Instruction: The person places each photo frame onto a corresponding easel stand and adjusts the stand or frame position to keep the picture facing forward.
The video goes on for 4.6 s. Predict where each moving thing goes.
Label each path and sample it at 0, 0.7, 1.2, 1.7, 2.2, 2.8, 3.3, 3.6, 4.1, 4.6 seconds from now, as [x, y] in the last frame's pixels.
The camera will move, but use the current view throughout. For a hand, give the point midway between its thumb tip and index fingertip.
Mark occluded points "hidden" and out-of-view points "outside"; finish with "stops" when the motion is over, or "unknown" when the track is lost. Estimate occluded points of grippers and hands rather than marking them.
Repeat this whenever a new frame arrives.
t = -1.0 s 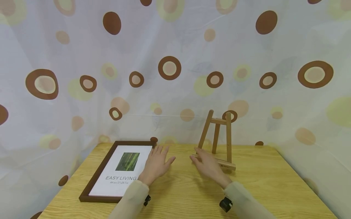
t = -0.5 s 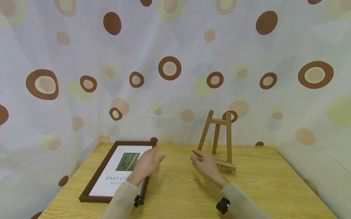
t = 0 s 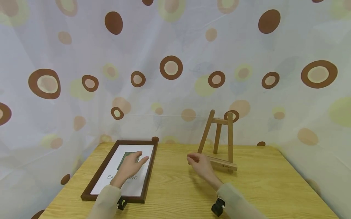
brown photo frame: [124, 168] [124, 168] [124, 168] [124, 168] [124, 168] [127, 166] [128, 164] [129, 159] [134, 151] [143, 146]
left hand: [151, 153] [124, 159] [110, 163] [103, 166] [103, 172] [106, 173] [104, 172] [105, 170] [112, 164] [120, 160]
right hand: [191, 155] [181, 160] [171, 168] [160, 175] [157, 178] [159, 176] [157, 176] [157, 174] [165, 168] [173, 163]

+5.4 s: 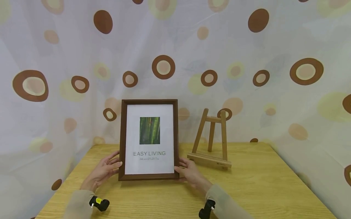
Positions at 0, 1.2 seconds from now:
brown photo frame: [149, 139] [167, 127]
left hand: [128, 155] [146, 147]
right hand: [180, 160] [198, 150]

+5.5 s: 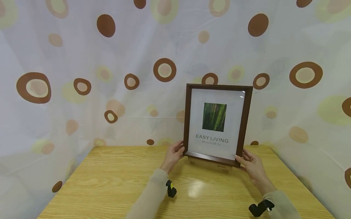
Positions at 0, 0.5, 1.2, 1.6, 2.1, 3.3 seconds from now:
brown photo frame: [214, 125] [215, 126] [215, 126] [214, 126] [211, 127] [197, 126]
small wooden easel: [211, 164] [211, 164] [211, 163] [210, 164] [209, 165] [196, 165]
left hand: [188, 142] [190, 145] [192, 147] [192, 149] [190, 151] [178, 153]
right hand: [240, 149] [239, 151] [235, 157] [235, 156] [233, 157] [220, 155]

